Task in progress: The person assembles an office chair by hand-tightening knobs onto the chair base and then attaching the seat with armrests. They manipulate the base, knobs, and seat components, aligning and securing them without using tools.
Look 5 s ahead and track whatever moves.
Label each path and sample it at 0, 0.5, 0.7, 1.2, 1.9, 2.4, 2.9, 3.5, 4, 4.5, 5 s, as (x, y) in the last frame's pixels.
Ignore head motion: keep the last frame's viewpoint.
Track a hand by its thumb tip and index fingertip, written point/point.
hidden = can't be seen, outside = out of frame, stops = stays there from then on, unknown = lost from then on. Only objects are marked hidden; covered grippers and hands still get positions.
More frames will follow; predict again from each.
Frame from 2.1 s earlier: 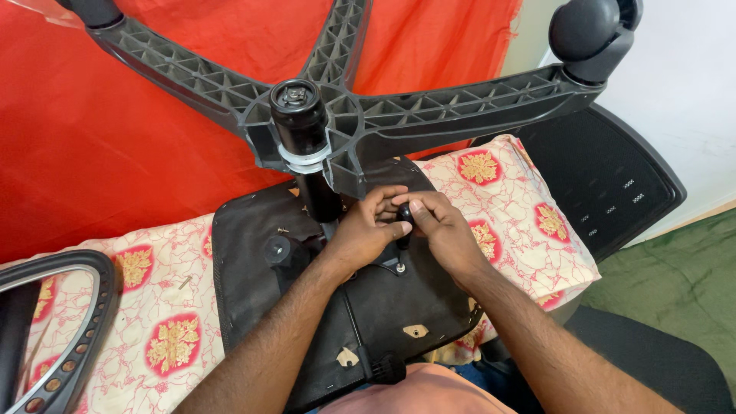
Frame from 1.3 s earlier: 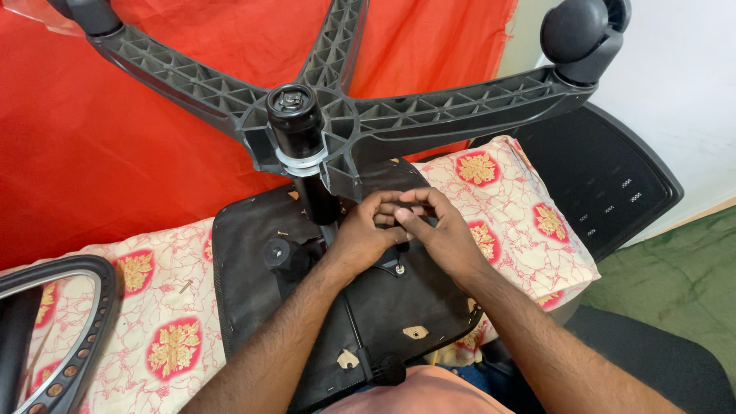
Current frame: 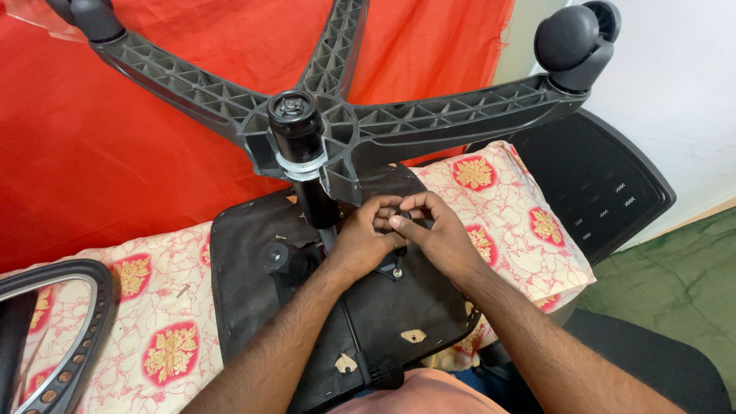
right hand: (396, 223)/(402, 207) (402, 214)/(398, 202) (395, 220)/(399, 210) (400, 217)/(403, 203) (398, 217)/(404, 203) (412, 209)/(400, 202) (411, 214)/(400, 208) (406, 215)/(398, 208) (399, 221)/(403, 210) (396, 225)/(404, 205) (404, 217)/(398, 202)

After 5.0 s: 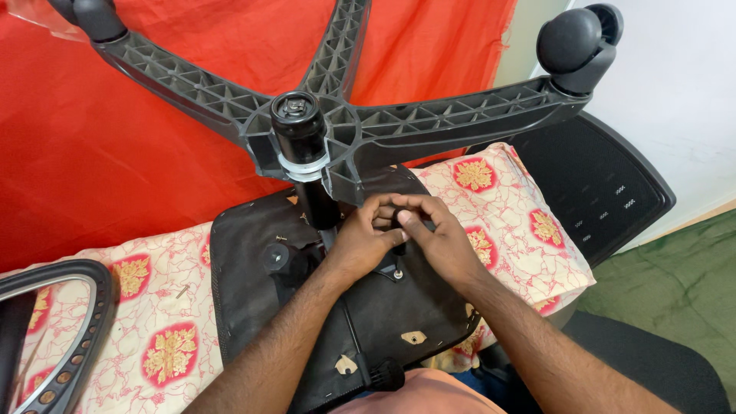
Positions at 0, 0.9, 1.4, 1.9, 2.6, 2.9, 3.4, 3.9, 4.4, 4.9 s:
black-handled screwdriver: (401, 231) (402, 229) (401, 229) (398, 231) (402, 234) (404, 232) (404, 240) (421, 230) (447, 225) (453, 231)
left hand: (404, 236)/(397, 201) (408, 240)/(400, 210) (403, 236)/(399, 208) (403, 234)/(397, 196) (404, 241)/(401, 203) (406, 244)/(399, 210) (404, 243)/(403, 206) (399, 252)/(398, 226) (411, 280)/(407, 265) (395, 278)/(404, 264)
right hand: (404, 218)/(398, 203) (393, 225)/(391, 213) (395, 222)/(393, 207) (403, 218)/(396, 207) (404, 226)/(397, 211) (398, 229)/(396, 220) (407, 236)/(401, 221) (426, 225)/(422, 210) (462, 213)/(457, 201) (459, 226)/(456, 213)

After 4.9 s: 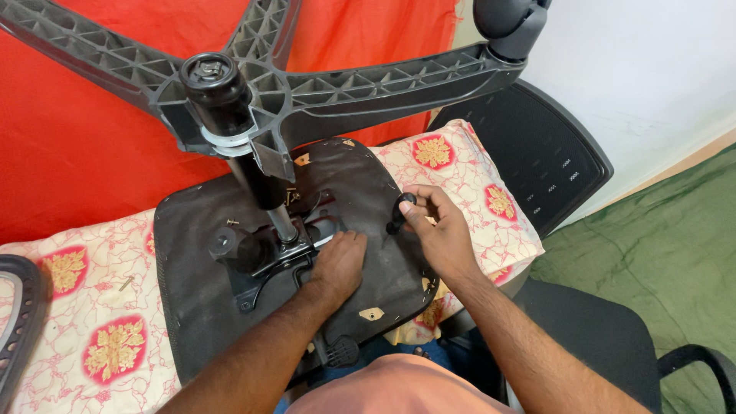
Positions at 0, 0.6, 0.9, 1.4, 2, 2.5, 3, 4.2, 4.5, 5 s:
black-handled screwdriver: (400, 212) (390, 220) (352, 235) (244, 264) (274, 233) (294, 224) (287, 205) (422, 129) (432, 124) (412, 137)
wheeled chair base with gas lift and mounting plate: (233, 146) (233, 146) (233, 146) (233, 146) (233, 146) (229, 153) (204, 151) (386, 54) (396, 51) (364, 84)
short screw with washer: (360, 256) (360, 256) (335, 275) (204, 291) (216, 218) hidden hidden hidden hidden hidden
left hand: (350, 262)/(359, 248) (365, 262)/(362, 254) (347, 281)/(346, 265) (213, 286)/(213, 275) (233, 221)/(242, 207) (248, 269)/(238, 225) (255, 277)/(236, 245) (424, 244)/(392, 209) (436, 251)/(396, 213) (440, 248)/(391, 218)
right hand: (405, 207)/(404, 194) (391, 216)/(390, 207) (353, 229)/(348, 233) (230, 290)/(234, 276) (254, 247)/(268, 245) (253, 215)/(286, 190) (242, 194)/(266, 176) (374, 117)/(387, 100) (382, 117)/(396, 98) (365, 134)/(381, 122)

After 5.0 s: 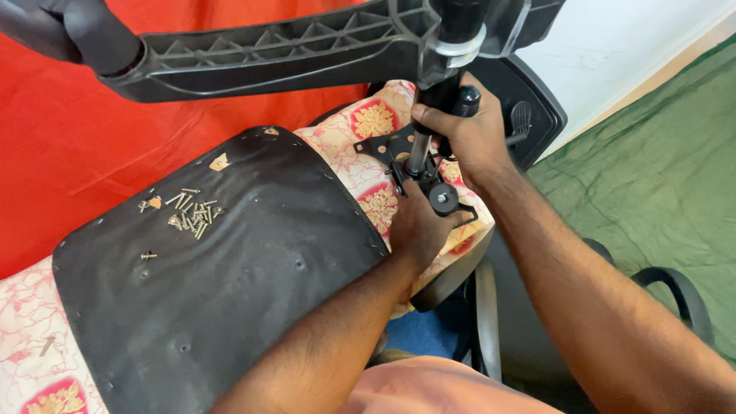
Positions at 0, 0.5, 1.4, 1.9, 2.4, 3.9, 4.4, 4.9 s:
black-handled screwdriver: (461, 110) (437, 132) (269, 289) (284, 254) (276, 267) stops
wheeled chair base with gas lift and mounting plate: (453, 55) (428, 87) (405, 180) stops
left hand: (472, 218)/(418, 193) (447, 227)/(401, 203) (260, 250)/(275, 245) (241, 320)/(232, 289) (98, 378)/(92, 349) outside outside outside
right hand: (414, 109)/(430, 96) (395, 134)/(404, 114) (247, 327)/(238, 290) (275, 288)/(270, 262) (178, 322)/(175, 281) (44, 340)/(44, 327) (172, 237)/(183, 220) outside

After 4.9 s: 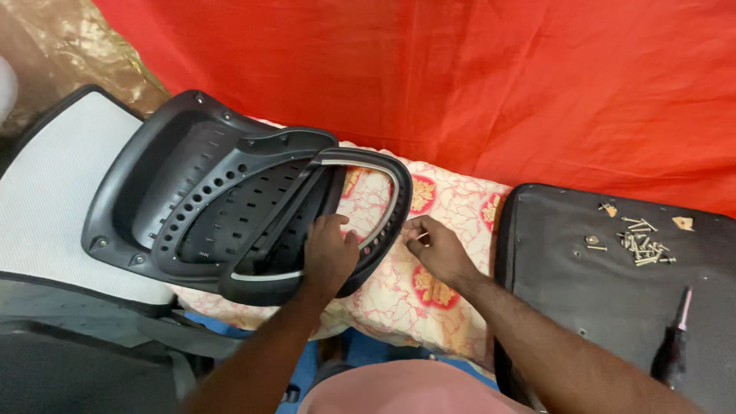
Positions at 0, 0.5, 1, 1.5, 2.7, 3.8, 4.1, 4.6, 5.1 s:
black loop armrest with silver trim: (325, 224) (351, 237) (371, 246) (429, 253) (462, 196) (522, 196) (463, 207) (444, 208) (468, 220)
left hand: (352, 233)/(344, 219) (306, 231)/(281, 223) (337, 238)/(334, 219) (420, 252)/(406, 228) (429, 113)/(434, 122) (468, 142)/(470, 147) (467, 174)/(465, 165) (455, 223)/(456, 213) (470, 268)/(479, 257)
right hand: (410, 242)/(409, 229) (323, 228)/(330, 220) (331, 195)/(326, 201) (420, 201)/(418, 207) (516, 174)/(465, 186) (678, 223)/(602, 169) (514, 265)/(471, 269) (457, 260)/(505, 232) (468, 291)/(473, 274)

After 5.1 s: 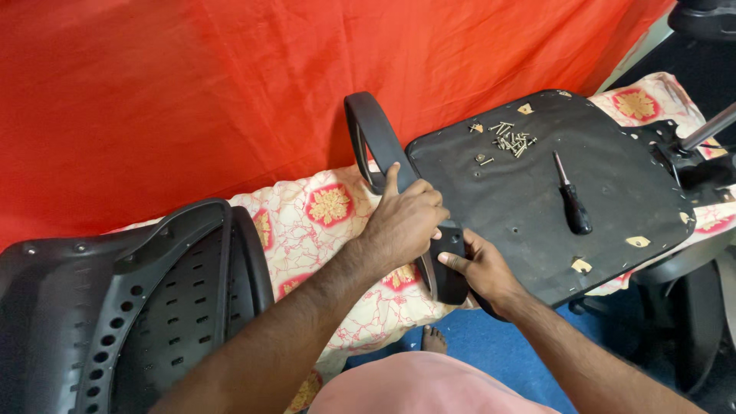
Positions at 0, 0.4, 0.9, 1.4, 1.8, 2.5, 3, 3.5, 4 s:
black loop armrest with silver trim: (403, 198) (411, 194) (404, 204) (386, 219) (394, 213) (388, 173) (332, 202) (318, 228) (310, 261)
left hand: (434, 237)/(436, 223) (449, 217)/(422, 162) (409, 202)/(388, 192) (374, 221)/(358, 217) (343, 223)/(343, 218) (342, 217)/(352, 216) (312, 162)/(339, 174) (311, 237)/(325, 224) (282, 302)/(285, 300)
right hand: (441, 256)/(435, 240) (449, 251)/(446, 240) (436, 258)/(435, 256) (425, 268)/(427, 265) (495, 198)/(486, 212) (414, 113)/(420, 120) (324, 209)/(333, 185) (320, 266)/(334, 242) (293, 339)/(298, 310)

